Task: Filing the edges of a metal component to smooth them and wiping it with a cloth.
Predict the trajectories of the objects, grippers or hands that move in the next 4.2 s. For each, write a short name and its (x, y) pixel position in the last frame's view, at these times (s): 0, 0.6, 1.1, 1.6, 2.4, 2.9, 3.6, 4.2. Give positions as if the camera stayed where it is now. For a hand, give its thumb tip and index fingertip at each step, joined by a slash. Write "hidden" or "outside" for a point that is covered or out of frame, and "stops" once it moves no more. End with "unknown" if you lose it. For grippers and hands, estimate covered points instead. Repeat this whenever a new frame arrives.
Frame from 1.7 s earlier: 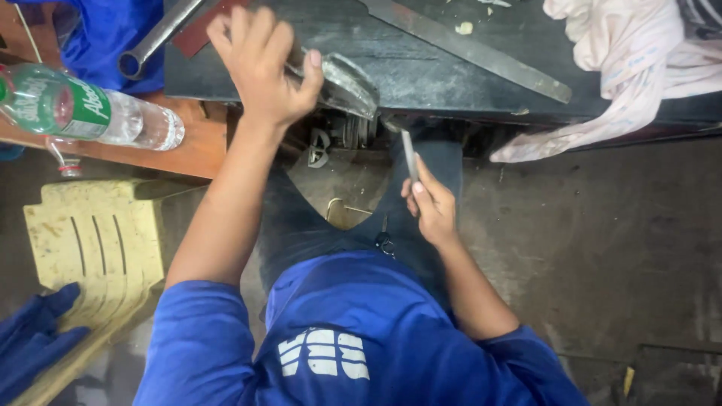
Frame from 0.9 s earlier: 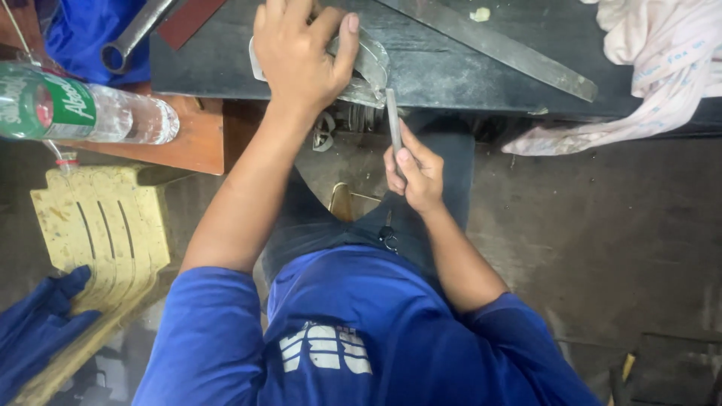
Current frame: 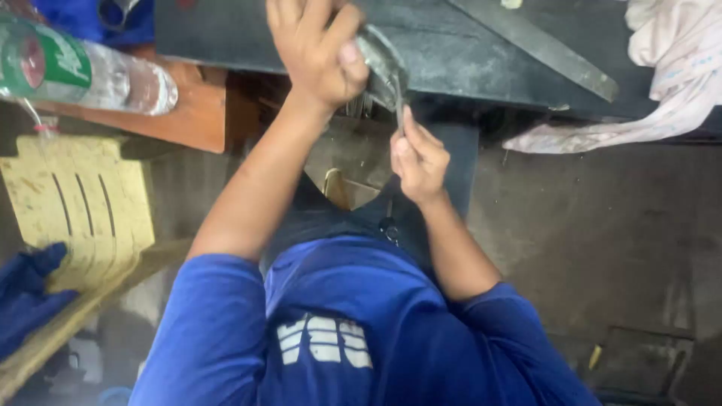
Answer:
curved silver metal component: (367, 56) (352, 77) (347, 77) (355, 73) (349, 77) (347, 79) (349, 85) (351, 76)
small narrow hand file: (400, 117) (408, 156) (394, 142) (415, 157) (382, 137) (379, 142) (397, 165) (380, 137)
left hand: (353, 43)/(353, 24) (330, 87)/(347, 58) (330, 91)/(350, 51) (335, 81)/(351, 49) (327, 91)/(348, 54) (325, 97)/(347, 59) (323, 92)/(343, 61) (323, 88)/(345, 57)
right hand: (401, 140)/(408, 111) (408, 173)/(410, 154) (398, 159)/(396, 143) (421, 182)/(420, 162) (389, 159)/(389, 129) (386, 164)/(387, 138) (404, 180)/(403, 161) (393, 157)/(389, 130)

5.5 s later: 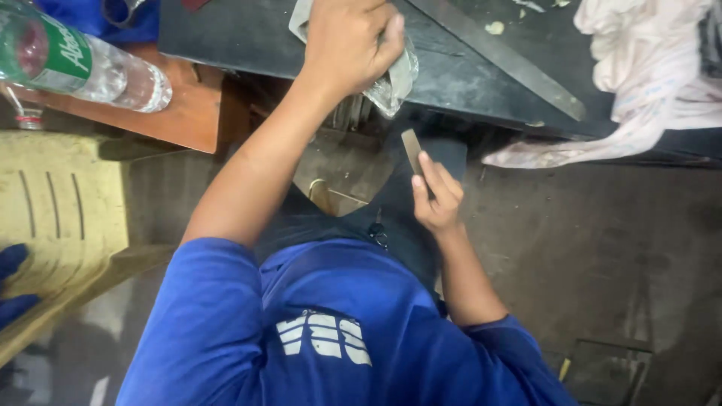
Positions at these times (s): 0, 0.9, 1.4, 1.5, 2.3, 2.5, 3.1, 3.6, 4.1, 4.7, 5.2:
curved silver metal component: (372, 62) (368, 54) (377, 50) (375, 48) (373, 49) (370, 48) (364, 47) (362, 49) (365, 41) (361, 46) (346, 81)
small narrow hand file: (417, 162) (417, 136) (420, 137) (412, 101) (407, 78) (418, 107) (406, 133) (408, 121) (408, 134) (409, 116) (421, 174)
left hand: (396, 18)/(376, 38) outside/(379, 23) outside outside outside unknown
right hand: (418, 178)/(424, 158) (419, 149)/(419, 124) (418, 160)/(426, 136) (413, 131)/(418, 103) (416, 107)/(413, 75) (418, 129)/(426, 99) (401, 152)/(418, 121) (416, 121)/(412, 96) (418, 146)/(412, 122) (415, 133)/(409, 101) (425, 196)/(427, 170)

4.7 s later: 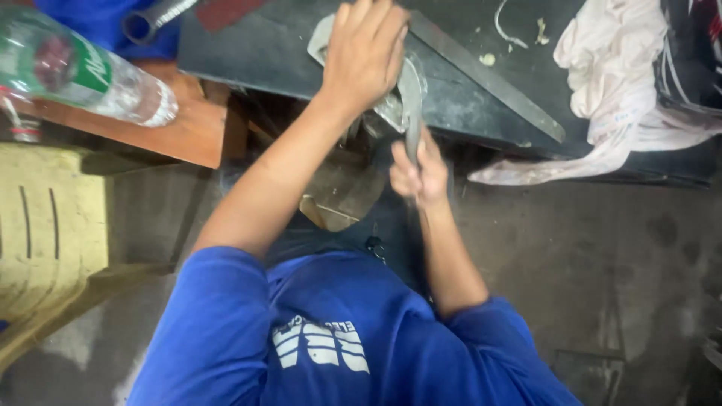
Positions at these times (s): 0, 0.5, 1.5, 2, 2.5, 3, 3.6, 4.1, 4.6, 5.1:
curved silver metal component: (379, 72) (368, 103) (369, 107) (367, 105) (371, 104) (362, 100) (362, 87) (370, 80) (366, 82) (365, 86)
small narrow hand file: (413, 135) (421, 189) (403, 159) (403, 153) (394, 145) (403, 152) (398, 108) (434, 159) (411, 130) (393, 120)
left hand: (402, 24)/(401, 24) (374, 88)/(354, 73) (372, 93)/(329, 89) (375, 87)/(331, 88) (372, 77)/(331, 93) (359, 49)/(329, 81) (368, 30)/(333, 63) (372, 26)/(337, 49) (390, 41)/(345, 60) (391, 44)/(352, 62)
right hand: (419, 150)/(413, 122) (426, 209)/(426, 185) (413, 178)/(405, 160) (412, 170)/(406, 156) (399, 162)/(398, 143) (409, 165)/(408, 151) (399, 136)/(406, 115) (434, 162)/(440, 147) (426, 123)/(417, 118) (418, 105)/(400, 107)

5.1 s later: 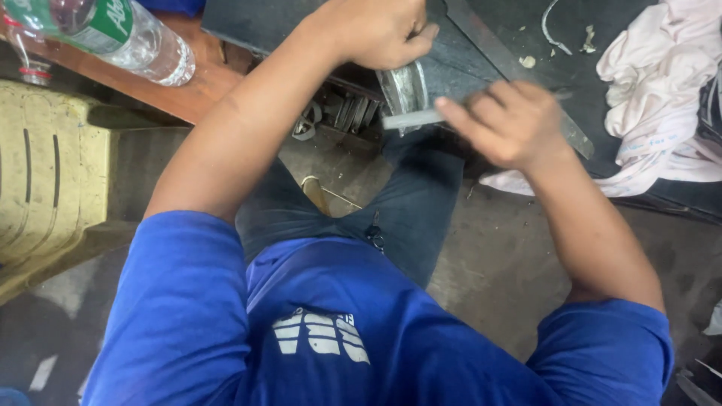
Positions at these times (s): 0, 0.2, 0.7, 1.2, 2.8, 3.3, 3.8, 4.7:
curved silver metal component: (400, 74) (403, 75) (401, 74) (405, 71) hidden hidden (414, 70) (409, 92)
small narrow hand file: (429, 116) (436, 116) (421, 119) (456, 109) (465, 131) (443, 119) (445, 124) (451, 127)
right hand: (458, 103)/(438, 103) (465, 96)/(445, 97) (439, 102)/(425, 101) (502, 92)/(463, 90) (457, 138)/(483, 106) (444, 140)/(458, 118) (441, 141)/(451, 120) (465, 144)/(457, 129)

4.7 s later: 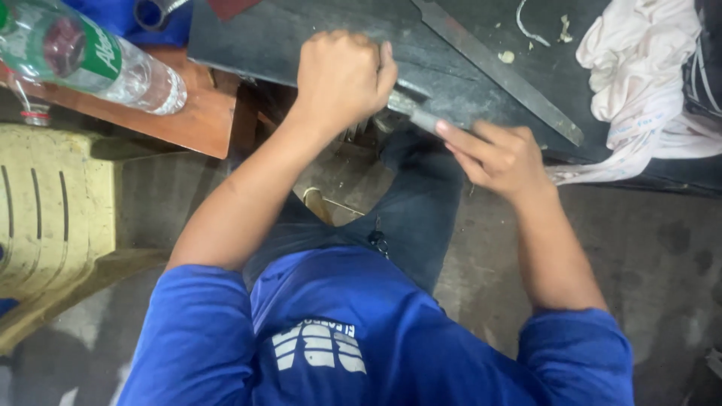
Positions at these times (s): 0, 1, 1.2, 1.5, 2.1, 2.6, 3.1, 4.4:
curved silver metal component: (390, 95) (391, 89) (387, 91) (386, 93) (390, 88) (383, 90) (374, 84) (367, 71)
small narrow hand file: (435, 125) (431, 115) (423, 114) (466, 149) (487, 171) (468, 162) (426, 114) (414, 97)
left hand: (387, 50)/(362, 75) (388, 44)/(360, 70) (388, 46)/(358, 66) (385, 47)/(362, 72) (384, 42)/(348, 69) (377, 34)/(345, 67) (373, 37)/(342, 69) (369, 18)/(338, 61)
right hand: (451, 140)/(441, 126) (443, 131)/(435, 120) (438, 129)/(432, 117) (464, 161)/(467, 140) (487, 178)/(488, 158) (471, 168)/(476, 151) (457, 129)/(420, 107) (448, 103)/(406, 73)

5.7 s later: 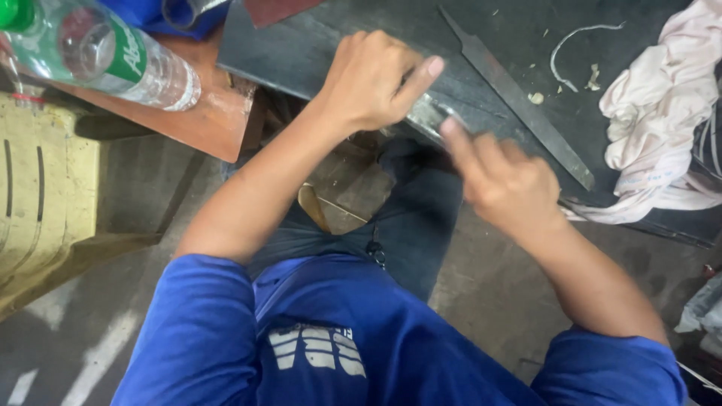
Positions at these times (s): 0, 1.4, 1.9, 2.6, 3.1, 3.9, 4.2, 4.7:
curved silver metal component: (420, 108) (423, 116) (421, 117) (417, 121) stops
small narrow hand file: (453, 129) (461, 142) (448, 150) (448, 153) (446, 158) (465, 155) (454, 157) (456, 159)
left hand: (439, 66)/(388, 95) (437, 84)/(392, 99) (431, 81)/(389, 101) (429, 81)/(389, 101) (426, 81)/(389, 100) (422, 92)/(387, 99) (425, 81)/(388, 100) (425, 83)/(385, 100)
right hand: (475, 155)/(447, 123) (489, 163)/(463, 134) (491, 175)/(450, 144) (483, 173)/(453, 151) (469, 177)/(450, 153) (493, 177)/(471, 150) (478, 175)/(461, 154) (480, 179)/(461, 155)

